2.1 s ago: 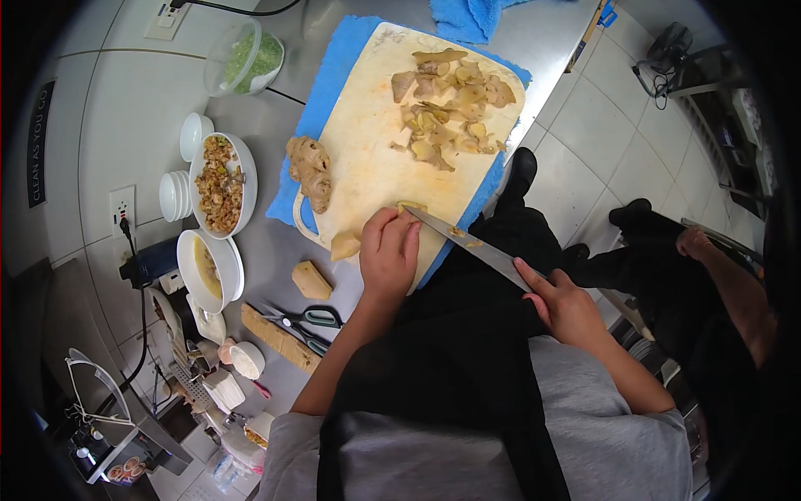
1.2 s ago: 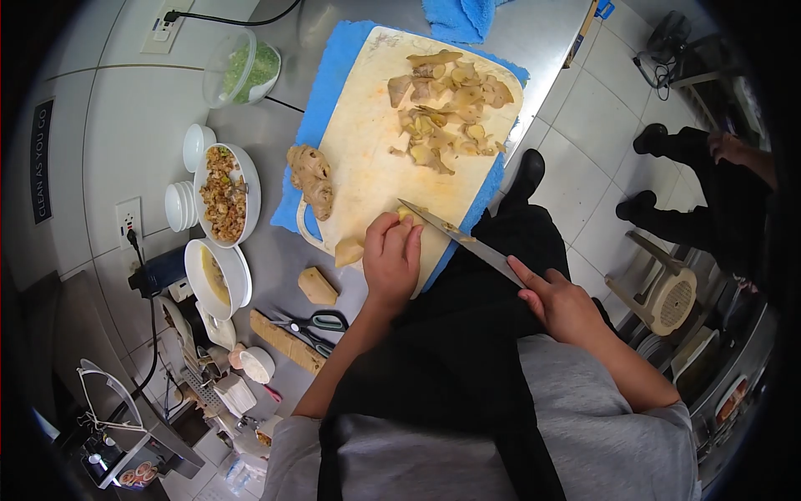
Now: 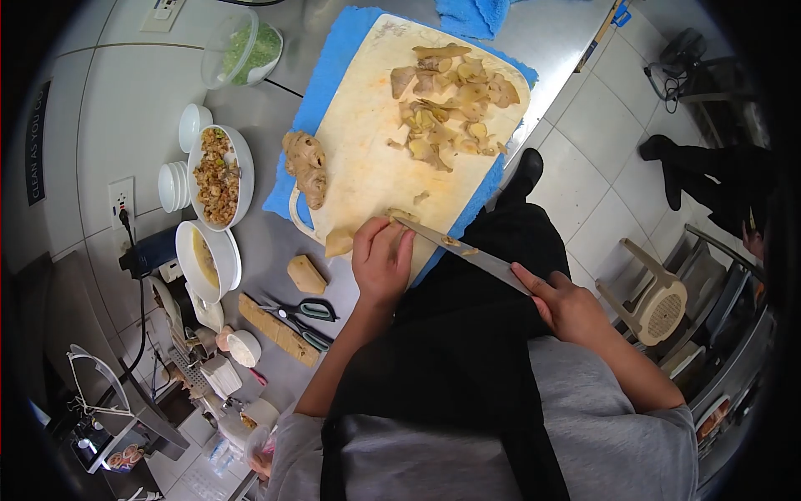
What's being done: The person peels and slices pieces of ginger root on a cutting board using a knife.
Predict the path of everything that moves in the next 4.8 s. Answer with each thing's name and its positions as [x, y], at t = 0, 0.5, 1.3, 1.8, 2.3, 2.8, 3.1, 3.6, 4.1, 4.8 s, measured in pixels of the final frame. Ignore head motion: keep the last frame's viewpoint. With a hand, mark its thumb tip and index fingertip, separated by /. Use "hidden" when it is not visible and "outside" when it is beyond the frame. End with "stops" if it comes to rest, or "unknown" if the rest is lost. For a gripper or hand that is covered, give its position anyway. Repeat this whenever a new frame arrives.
kitchen knife with yellow handle: [476, 257] [473, 256] [452, 239] [465, 252] [476, 260] [463, 255] [444, 245] [462, 181] [476, 235] [464, 246]
right hand: [525, 304]/[515, 266] [517, 305]/[507, 265] [501, 270]/[487, 245] [519, 293]/[506, 257] [528, 303]/[515, 266] [515, 296]/[500, 260] [487, 278]/[473, 245] [511, 224]/[497, 209] [525, 280]/[515, 242] [506, 285]/[495, 246]

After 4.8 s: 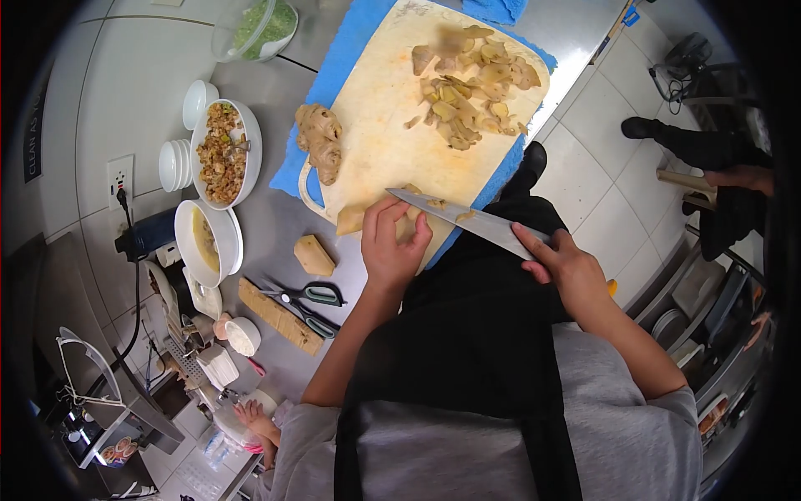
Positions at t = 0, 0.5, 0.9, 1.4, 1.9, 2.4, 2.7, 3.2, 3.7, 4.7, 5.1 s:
kitchen knife with yellow handle: [483, 225] [464, 207] [497, 235] [508, 218] [500, 220] [504, 241] [505, 242] [500, 242] [490, 233] [461, 199] [470, 216]
small ginger piece: [407, 215] [409, 205] [415, 206] [436, 195] [427, 203] [427, 208] [425, 213] [422, 216] [420, 216] [422, 205] [418, 219]
left hand: [418, 215]/[405, 204] [417, 216]/[406, 203] [430, 216]/[415, 199] [442, 217]/[424, 195] [433, 228]/[426, 210] [434, 225]/[422, 212] [429, 222]/[421, 209] stops
right hand: [524, 267]/[515, 226] [517, 247]/[502, 213] [542, 285]/[536, 246] [548, 273]/[544, 235] [543, 274]/[539, 236] [547, 292]/[543, 253] [545, 290]/[543, 252] [542, 287]/[538, 249] [535, 279]/[531, 238] [517, 214]/[501, 200] [529, 253]/[512, 220]

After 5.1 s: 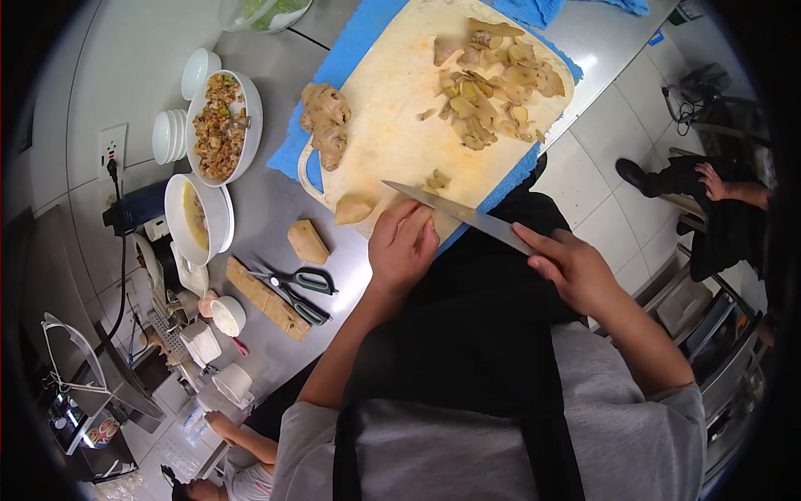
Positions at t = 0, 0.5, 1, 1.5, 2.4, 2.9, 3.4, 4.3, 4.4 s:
kitchen knife with yellow handle: [476, 219] [490, 240] [473, 220] [498, 185] [483, 228] [495, 232] [495, 214] [553, 155] [559, 149]
small ginger piece: [422, 215] [415, 216] [417, 204] [410, 196] [414, 201] [412, 201] [390, 191] hidden hidden
left hand: [429, 220]/[427, 212] [430, 217]/[423, 207] [427, 217]/[418, 211] [414, 213]/[408, 199] [419, 213]/[411, 200] [421, 214]/[412, 199] [380, 205]/[386, 165] [351, 211]/[327, 185] [354, 211]/[324, 183]
right hand: [531, 264]/[518, 228] [532, 288]/[530, 250] [516, 267]/[509, 233] [540, 244]/[528, 223] [535, 268]/[519, 243] [520, 233]/[527, 263] [538, 260]/[526, 222] [587, 225]/[597, 172] [590, 221]/[602, 165]

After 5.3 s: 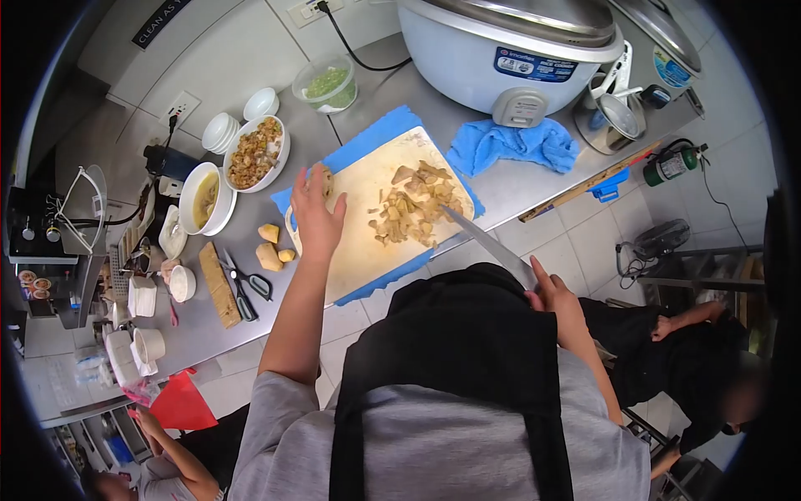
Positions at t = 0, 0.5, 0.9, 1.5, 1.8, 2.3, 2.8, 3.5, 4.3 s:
kitchen knife with yellow handle: [498, 252] [429, 265] [425, 242] [388, 269] [382, 270] [375, 266] [378, 260] [379, 261] [368, 246]
large knobby ginger root: [319, 188] [304, 182] [330, 211] [357, 218] [354, 214] [354, 214] [354, 214] [341, 208] [353, 203]
left hand: [347, 197]/[329, 166] [304, 190]/[294, 173] [301, 211]/[313, 205] [338, 236]/[325, 212] [329, 224]/[327, 194] unknown
right hand: [526, 296]/[535, 256] [469, 290]/[462, 263] [461, 286]/[452, 259] [433, 327]/[406, 280] [423, 333]/[400, 284] [416, 327]/[390, 280] [419, 322]/[397, 275] [421, 318]/[398, 273] [413, 301]/[385, 254]

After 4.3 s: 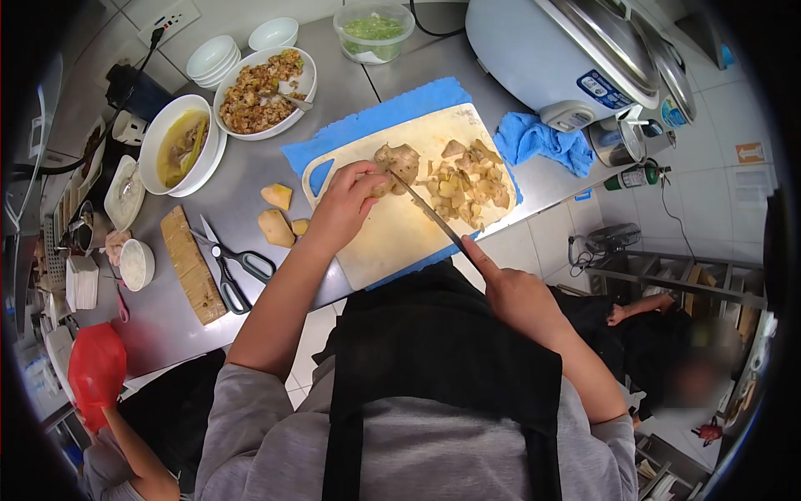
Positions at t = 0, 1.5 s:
right hand: [495, 287]/[470, 236] [464, 244]/[425, 194]

